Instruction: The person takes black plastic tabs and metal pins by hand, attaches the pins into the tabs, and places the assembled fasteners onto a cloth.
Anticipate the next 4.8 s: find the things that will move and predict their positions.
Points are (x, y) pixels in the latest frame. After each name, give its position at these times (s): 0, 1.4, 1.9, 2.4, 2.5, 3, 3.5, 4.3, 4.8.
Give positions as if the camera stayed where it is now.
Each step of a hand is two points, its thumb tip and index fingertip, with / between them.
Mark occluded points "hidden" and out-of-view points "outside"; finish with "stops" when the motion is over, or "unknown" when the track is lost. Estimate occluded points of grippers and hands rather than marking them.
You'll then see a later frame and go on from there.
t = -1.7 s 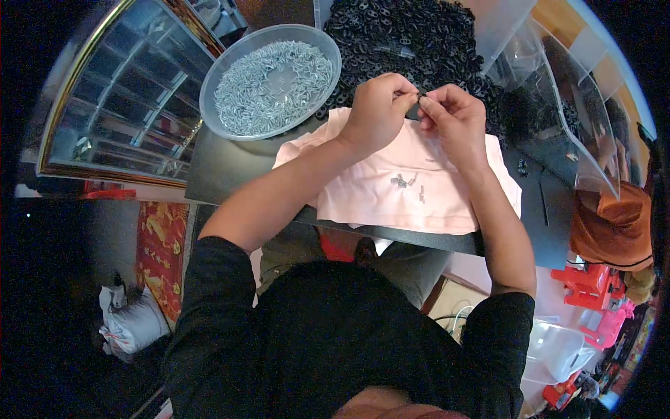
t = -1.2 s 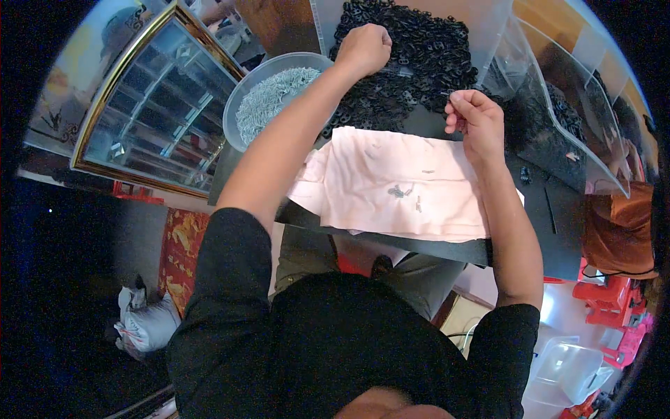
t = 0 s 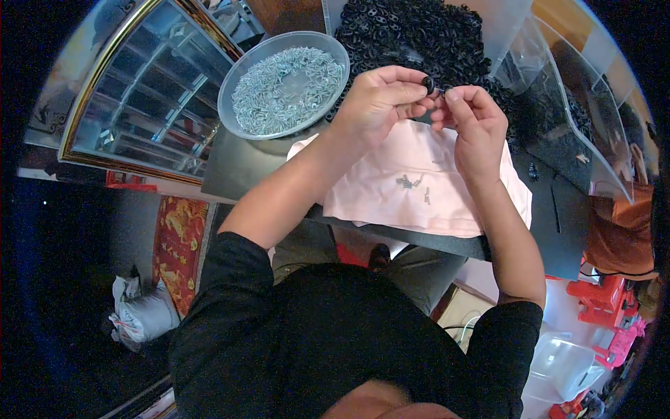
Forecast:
black plastic tab: (428, 84) (434, 101) (432, 102) (433, 95) hidden hidden hidden hidden hidden
left hand: (418, 85)/(421, 79) (431, 102)/(430, 86) (430, 98)/(424, 85) (428, 90)/(426, 82) (417, 77)/(418, 74) (344, 171)/(342, 164) (385, 132)/(382, 130) (412, 120)/(408, 116) (429, 116)/(430, 113)
right hand: (450, 92)/(446, 96) (442, 99)/(440, 94) (429, 113)/(434, 96) (436, 104)/(440, 89) (477, 84)/(482, 69) (600, 103)/(607, 101) (437, 105)/(437, 101) (444, 97)/(443, 91) (447, 104)/(444, 102)

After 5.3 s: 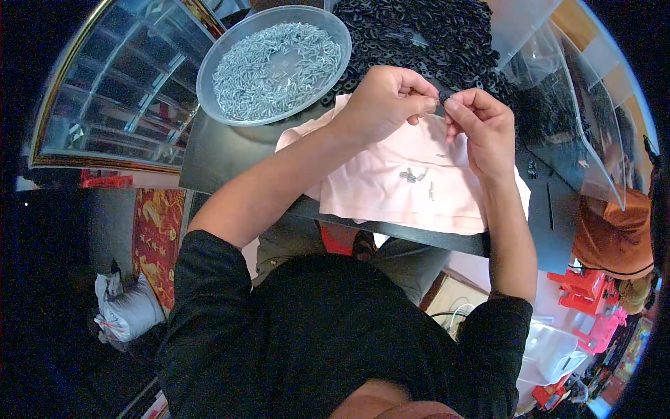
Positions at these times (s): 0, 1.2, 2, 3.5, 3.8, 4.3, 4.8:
black plastic tab: (445, 98) (477, 81) (482, 81) (462, 89) (461, 90) (461, 90) (452, 96)
small metal pin: (439, 104) (471, 83) (476, 84) (456, 96) (455, 96) (454, 96) (450, 101)
black plastic tab: hidden hidden (438, 73) (444, 103) (437, 109) (438, 103) (445, 105)
left hand: (435, 105)/(434, 101) outside (436, 75)/(434, 73) (436, 106)/(434, 101) (437, 106)/(432, 101) (435, 110)/(439, 106) (437, 108)/(436, 113)
right hand: (448, 101)/(448, 106) (483, 84)/(482, 81) (489, 87)/(486, 78) (467, 97)/(464, 86) (467, 96)/(464, 85) (468, 94)/(464, 85) (461, 101)/(457, 92)

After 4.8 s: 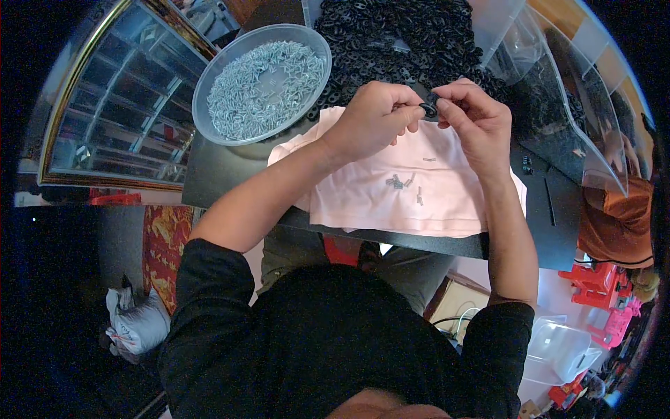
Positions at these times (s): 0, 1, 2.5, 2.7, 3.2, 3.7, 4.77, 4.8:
black plastic tab: hidden hidden hidden hidden (446, 94) (447, 104) (438, 114) (437, 114)
small metal pin: (429, 159) (429, 159) hidden hidden (441, 127) (437, 125) (430, 122) (430, 121)
left hand: (419, 113)/(420, 118) (416, 107)/(416, 118) (432, 161)/(430, 148) (432, 161)/(429, 151) (434, 137)/(431, 139) (431, 124)/(431, 126) (421, 116)/(423, 119) (422, 116)/(424, 119)
right hand: (442, 103)/(437, 94) (425, 115)/(427, 98) (422, 88)/(419, 80) (411, 91)/(412, 82) (447, 96)/(446, 100) (450, 108)/(449, 111) (443, 116)/(444, 122) (442, 116)/(444, 122)

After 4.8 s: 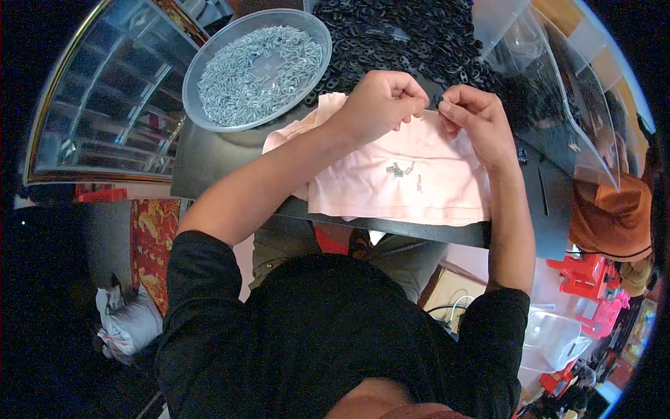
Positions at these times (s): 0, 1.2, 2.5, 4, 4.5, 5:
black plastic tab: (438, 103) (436, 93) (462, 82) (476, 82) (455, 91) (456, 85)
small metal pin: (430, 110) (432, 96) (462, 88) (478, 90) (452, 97) (451, 92)
left hand: (423, 104)/(424, 107) (415, 73)/(420, 86) outside (423, 80)/(428, 75) (421, 88)/(423, 88) (418, 86)/(421, 88)
right hand: (443, 105)/(444, 111) (440, 98)/(442, 107) (467, 84)/(465, 76) (483, 80)/(477, 68) (463, 91)/(457, 80) (464, 89)/(457, 75)

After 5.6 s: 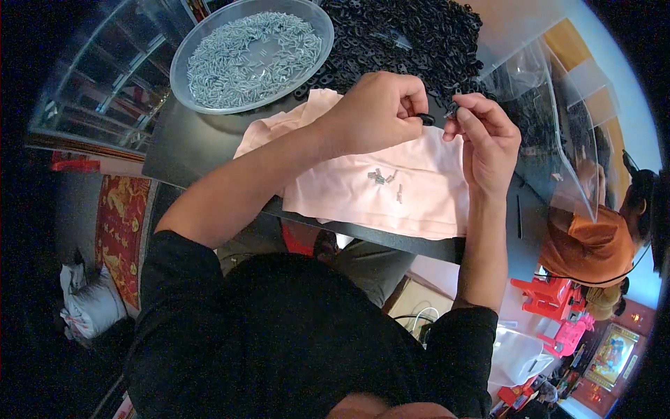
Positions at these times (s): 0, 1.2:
black plastic tab: (455, 107) (436, 110)
small metal pin: (449, 114) (432, 118)
right hand: (464, 110)/(459, 97) (446, 114)/(442, 107)

